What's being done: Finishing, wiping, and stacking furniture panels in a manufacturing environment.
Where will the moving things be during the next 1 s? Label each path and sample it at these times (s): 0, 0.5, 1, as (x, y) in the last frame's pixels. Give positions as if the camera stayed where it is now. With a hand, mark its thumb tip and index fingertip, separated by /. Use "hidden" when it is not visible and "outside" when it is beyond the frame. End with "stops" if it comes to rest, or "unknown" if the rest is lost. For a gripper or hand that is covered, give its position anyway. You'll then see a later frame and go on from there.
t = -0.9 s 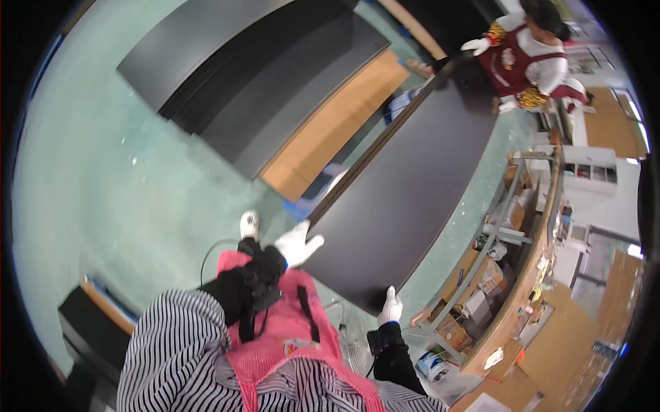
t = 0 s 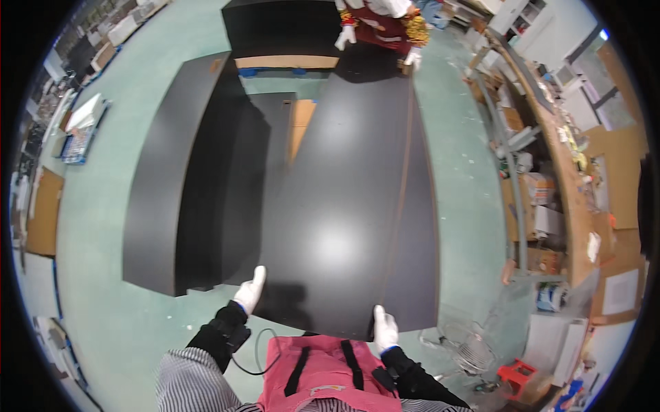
long dark gray furniture panel: (345, 191) (347, 172) (355, 161)
left hand: (260, 267)/(259, 285) (259, 273)/(255, 288) (277, 288)/(266, 284)
right hand: (378, 307)/(378, 316) (383, 305)/(379, 313) (391, 305)/(404, 306)

